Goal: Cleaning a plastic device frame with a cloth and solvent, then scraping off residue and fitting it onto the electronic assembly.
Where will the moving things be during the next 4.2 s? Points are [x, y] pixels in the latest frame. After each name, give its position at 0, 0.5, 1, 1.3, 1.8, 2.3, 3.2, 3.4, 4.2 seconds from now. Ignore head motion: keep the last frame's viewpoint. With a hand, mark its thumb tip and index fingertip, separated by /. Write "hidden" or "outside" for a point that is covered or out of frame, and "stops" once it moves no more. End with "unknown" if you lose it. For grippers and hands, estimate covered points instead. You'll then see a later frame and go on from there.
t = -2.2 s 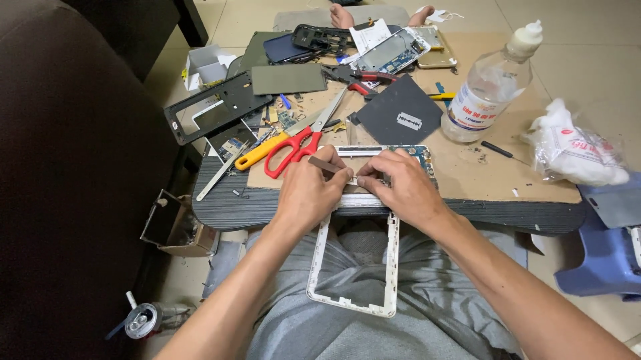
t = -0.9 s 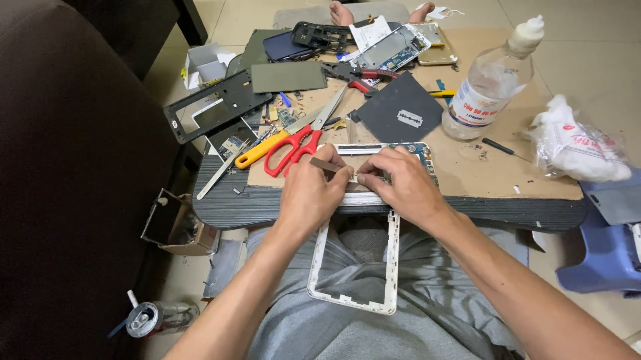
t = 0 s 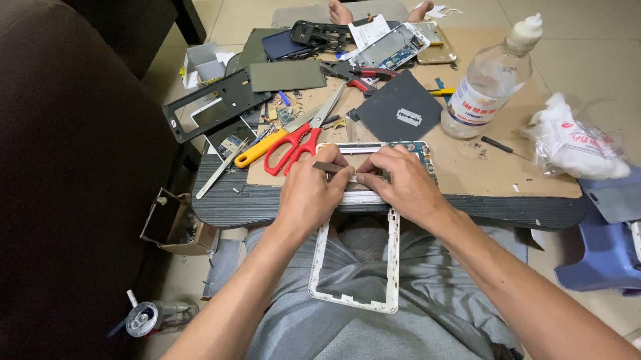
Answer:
flat metal scraper tool: [330, 167] [320, 169] [321, 171] [319, 171] [320, 171] [320, 174] [323, 174] [321, 174] [317, 175]

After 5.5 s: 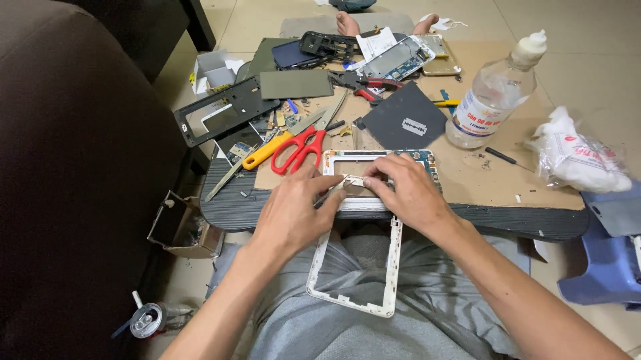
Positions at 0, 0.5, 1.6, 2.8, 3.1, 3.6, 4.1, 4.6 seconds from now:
white plastic device frame: [394, 255] [390, 250] [375, 252] [370, 248] stops
left hand: [336, 195]/[340, 181] [306, 205]/[320, 189] [340, 181]/[327, 186] [345, 180]/[334, 182] stops

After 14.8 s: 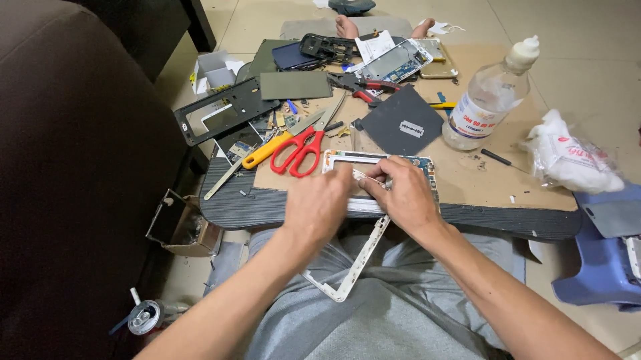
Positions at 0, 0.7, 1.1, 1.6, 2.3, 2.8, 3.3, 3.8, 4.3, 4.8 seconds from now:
white plastic device frame: [368, 247] [367, 245] [369, 242] [373, 244] [381, 246] [382, 247] [380, 247] [351, 242] stops
left hand: [341, 179]/[340, 182] [350, 181]/[342, 183] [349, 176]/[341, 177] [350, 179]/[340, 179] [344, 181]/[332, 187] [351, 178]/[338, 185] [347, 183]/[333, 189] [346, 176]/[333, 181] [347, 182]/[336, 190] [348, 183]/[339, 197]

